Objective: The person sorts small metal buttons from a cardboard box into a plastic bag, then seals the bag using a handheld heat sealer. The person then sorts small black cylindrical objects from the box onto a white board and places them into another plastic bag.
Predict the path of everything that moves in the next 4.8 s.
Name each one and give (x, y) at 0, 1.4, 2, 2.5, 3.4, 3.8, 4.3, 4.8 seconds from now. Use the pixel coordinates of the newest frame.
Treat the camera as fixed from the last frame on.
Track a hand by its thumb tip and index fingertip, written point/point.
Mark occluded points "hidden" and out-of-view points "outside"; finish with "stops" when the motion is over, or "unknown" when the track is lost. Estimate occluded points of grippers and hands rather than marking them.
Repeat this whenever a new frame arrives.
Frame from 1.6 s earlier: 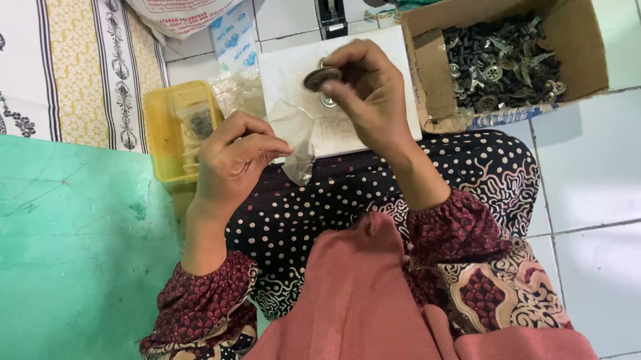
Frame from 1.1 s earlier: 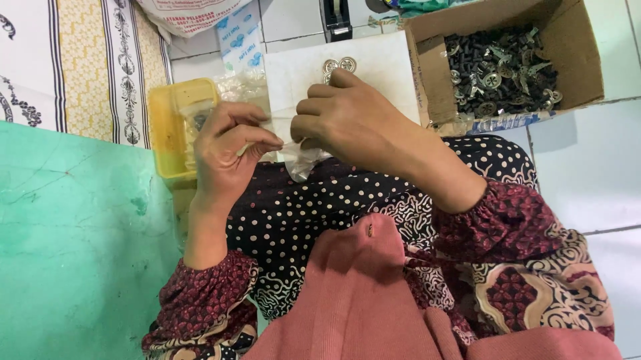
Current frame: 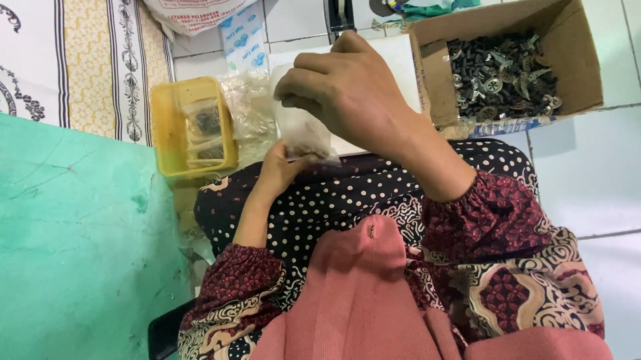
small clear plastic bag: (302, 130) (318, 135) (315, 141) (308, 137) (310, 149) (317, 143) (333, 139) (332, 140)
left hand: (317, 158)/(305, 148) (307, 126)/(310, 135) (304, 121)/(310, 128) (297, 119)/(307, 124) (296, 117)/(304, 126) (322, 169)/(298, 112) (321, 152)/(315, 130) (317, 139)/(303, 110)
right hand: (278, 94)/(283, 92) (357, 102)/(359, 85) (311, 111)/(301, 104) (338, 106)/(335, 82) (303, 127)/(306, 120) (315, 128)/(319, 124) (390, 85)/(387, 84) (383, 95)/(370, 84)

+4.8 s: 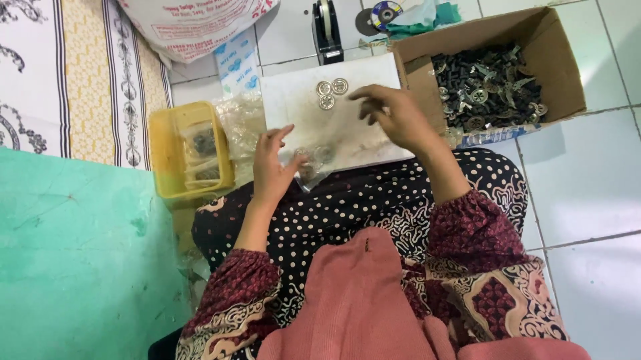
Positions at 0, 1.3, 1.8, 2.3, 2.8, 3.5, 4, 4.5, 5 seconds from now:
small clear plastic bag: (320, 155) (344, 141) (354, 152) (344, 158) (327, 161) (334, 124) (327, 129) (326, 118) (322, 112)
bunch of three silver buttons: (330, 92) (354, 113) (380, 81) hidden hidden hidden hidden hidden hidden
left hand: (306, 154)/(291, 127) (340, 131)/(345, 138) (344, 133)/(348, 138) (336, 135)/(335, 139) (333, 174)/(299, 109) (323, 160)/(301, 124) (329, 164)/(327, 143) (331, 158)/(333, 136) (344, 173)/(346, 145)
right hand: (366, 110)/(352, 100) (354, 115)/(353, 109) (383, 82)/(383, 62) (345, 119)/(323, 109) (322, 146)/(317, 142) (375, 55)/(373, 38) (343, 124)/(344, 100) (347, 163)/(356, 160) (351, 138)/(353, 126)

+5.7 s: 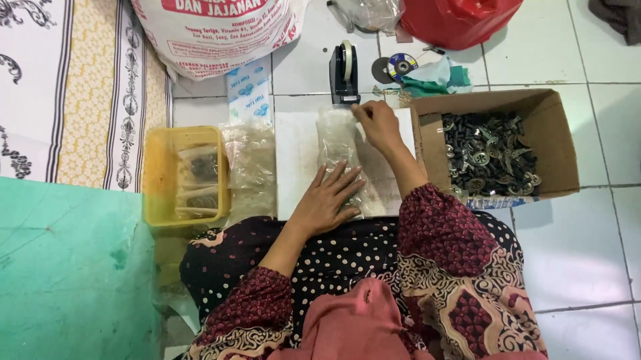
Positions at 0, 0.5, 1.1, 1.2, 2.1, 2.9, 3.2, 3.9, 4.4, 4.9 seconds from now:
small clear plastic bag: (340, 148) (346, 146) (343, 155) (344, 163) (350, 173) (351, 166) stops
left hand: (363, 214)/(365, 182) (365, 209)/(364, 169) (360, 200)/(356, 172) (361, 200)/(355, 175) (336, 148)/(315, 110) (341, 135)/(337, 127) (344, 133)/(340, 133) (339, 142)/(337, 144) (338, 138)/(339, 140) (340, 143)/(337, 136)
right hand: (350, 106)/(354, 114) (367, 105)/(368, 98) (337, 131)/(330, 100) (338, 154)/(328, 126) (359, 140)/(367, 122) (377, 135)/(365, 133) (361, 144)/(367, 137) (363, 148)/(366, 146) (366, 142)/(367, 141) (362, 150)/(365, 144)

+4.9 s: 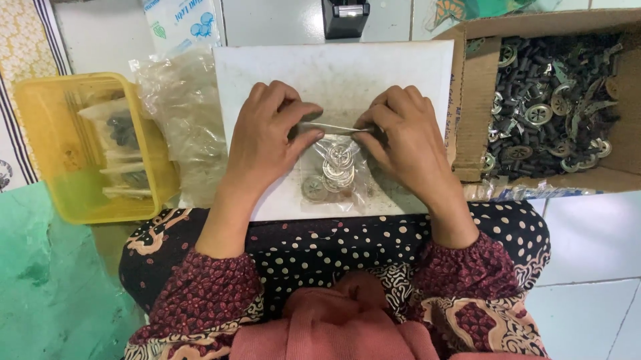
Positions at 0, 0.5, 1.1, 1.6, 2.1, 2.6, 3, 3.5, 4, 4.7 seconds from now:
small clear plastic bag: (334, 168) (336, 164) (338, 163) (338, 157) (335, 160) (327, 163) (321, 164) (319, 167) (317, 170) (322, 162)
left hand: (319, 127)/(314, 116) (321, 123)/(321, 120) (321, 133)/(316, 134) (325, 121)/(326, 120) (325, 133)/(322, 134) (318, 141)/(317, 135) (315, 142)/(311, 135) (312, 144)/(308, 134) (316, 143)/(316, 140) (321, 142)/(320, 135)
right hand: (356, 134)/(362, 125) (366, 127)/(366, 119) (359, 146)/(363, 138) (363, 126)/(364, 120) (368, 136)/(363, 139) outside outside/(356, 4) (346, 27)/outside (340, 154)/(336, 155) (335, 144)/(347, 109)

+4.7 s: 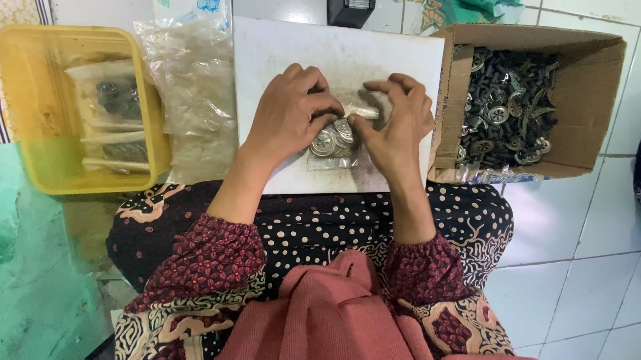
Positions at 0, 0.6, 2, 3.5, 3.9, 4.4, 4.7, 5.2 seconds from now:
small clear plastic bag: (339, 136) (338, 136) (374, 278) (371, 273) (367, 266) (370, 268) (368, 270) (361, 265)
left hand: (338, 118)/(339, 111) (338, 117)/(340, 109) (357, 303)/(366, 307) (374, 286)/(364, 272) (377, 279)/(363, 277) (380, 287)/(364, 268) (370, 279)/(359, 273) (372, 273)/(353, 251)
right hand: (352, 120)/(366, 88) (351, 109)/(365, 92) (397, 293)/(393, 272) (387, 288)/(379, 276) (391, 279)/(381, 266) (391, 285)/(383, 273) (383, 287)/(383, 276) (372, 302)/(373, 279)

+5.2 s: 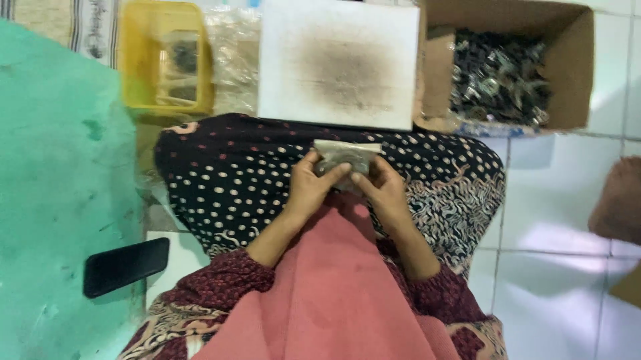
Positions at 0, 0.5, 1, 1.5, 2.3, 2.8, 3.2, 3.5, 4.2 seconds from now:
small clear plastic bag: (346, 164) (261, 113) (178, 58) stops
bunch of small black cylinders: hidden hidden hidden hidden hidden hidden hidden (522, 46) (424, 31)
left hand: (353, 166)/(340, 154) (247, 119)/(236, 104) (167, 68)/(143, 47) (182, 70)/(168, 33) (439, 94)/(461, 64) (453, 85)/(460, 78) (480, 47)/(495, 30) (482, 36)/(491, 15) (404, 24)/(424, 18)
right hand: (346, 172)/(351, 161) (260, 120)/(269, 94) (181, 64)/(175, 20) (190, 78)/(178, 64) (482, 65)/(494, 47) (463, 61)/(476, 41) (471, 70)/(472, 59) (506, 51)/(508, 41) (436, 35)/(429, 13)

